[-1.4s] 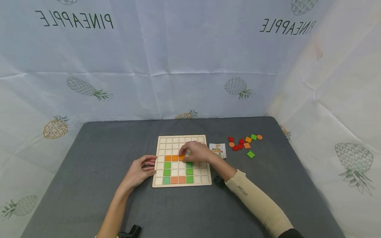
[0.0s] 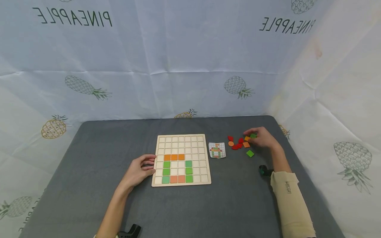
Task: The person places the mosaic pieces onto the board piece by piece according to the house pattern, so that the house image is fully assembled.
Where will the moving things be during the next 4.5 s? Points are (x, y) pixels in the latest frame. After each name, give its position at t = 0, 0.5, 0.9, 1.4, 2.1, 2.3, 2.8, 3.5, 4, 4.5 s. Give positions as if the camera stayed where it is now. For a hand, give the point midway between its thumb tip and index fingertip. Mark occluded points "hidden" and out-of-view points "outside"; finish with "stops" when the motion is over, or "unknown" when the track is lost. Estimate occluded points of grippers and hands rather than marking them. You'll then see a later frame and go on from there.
orange square tile: (247, 138) (248, 138) (240, 137) (213, 141) (189, 156) stops
right hand: (247, 138) (249, 139) (241, 137) (212, 144) (189, 158) (188, 160) (194, 157) (230, 139) (242, 141) (240, 140)

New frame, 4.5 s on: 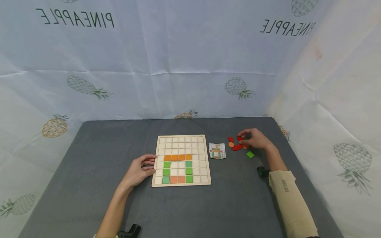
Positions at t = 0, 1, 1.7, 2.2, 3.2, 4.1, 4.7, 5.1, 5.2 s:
red quarter-circle tile: (240, 139) (230, 136) (198, 151) (195, 156) stops
red quarter-circle tile: (240, 146) (240, 146) (240, 146) (240, 146) hidden (240, 146) (231, 140) (211, 140) (203, 141)
right hand: (240, 141) (229, 139) (196, 155) (193, 160) (225, 145) (240, 149) (232, 143) (210, 143) (204, 144)

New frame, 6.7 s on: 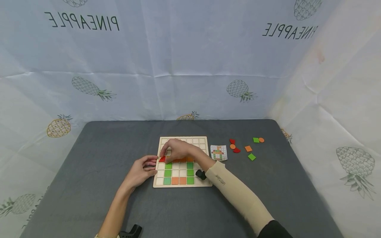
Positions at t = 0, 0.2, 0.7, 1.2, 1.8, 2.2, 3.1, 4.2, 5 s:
red quarter-circle tile: (232, 141) (232, 141) (232, 141) (232, 141) (232, 141) (231, 141) (218, 140) (173, 150) (169, 153)
right hand: (162, 161) (164, 158) (184, 145) (217, 138) (233, 141) (232, 142) (218, 142) (173, 152) (168, 155)

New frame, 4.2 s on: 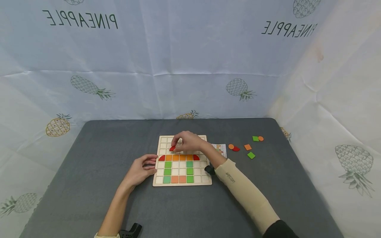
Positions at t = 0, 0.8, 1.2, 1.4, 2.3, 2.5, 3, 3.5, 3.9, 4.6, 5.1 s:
green square tile: (251, 155) (251, 155) (251, 155) (251, 155) (251, 155) (251, 155) (251, 155) (251, 155) (252, 155) (243, 150) (216, 145)
right hand: (172, 151) (168, 154) (167, 155) (167, 154) (183, 148) (196, 145) (228, 145) (249, 157) (252, 158) (244, 152) (216, 147)

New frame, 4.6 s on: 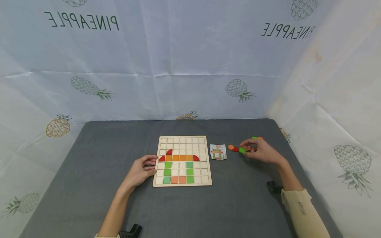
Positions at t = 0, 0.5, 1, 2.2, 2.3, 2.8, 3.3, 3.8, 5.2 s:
green square tile: (242, 151) (216, 145) (184, 149) (176, 152) stops
green square tile: (255, 138) (255, 138) (255, 138) (255, 138) (255, 138) (255, 138) (255, 138) (251, 138) (190, 143)
right hand: (244, 153) (216, 148) (183, 151) (199, 142) (207, 140) (246, 137) (255, 140) (250, 139) (188, 146)

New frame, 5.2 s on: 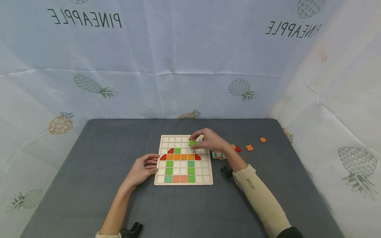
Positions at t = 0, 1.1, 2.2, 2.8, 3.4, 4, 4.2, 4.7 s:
green square tile: (192, 143) (184, 151) stops
red quarter-circle tile: (238, 149) (238, 149) hidden (238, 149) (239, 147) (221, 141) (211, 144) (195, 150)
right hand: (190, 145) (183, 154) (214, 147) (237, 151) (239, 150) (220, 145) (209, 146) (192, 153)

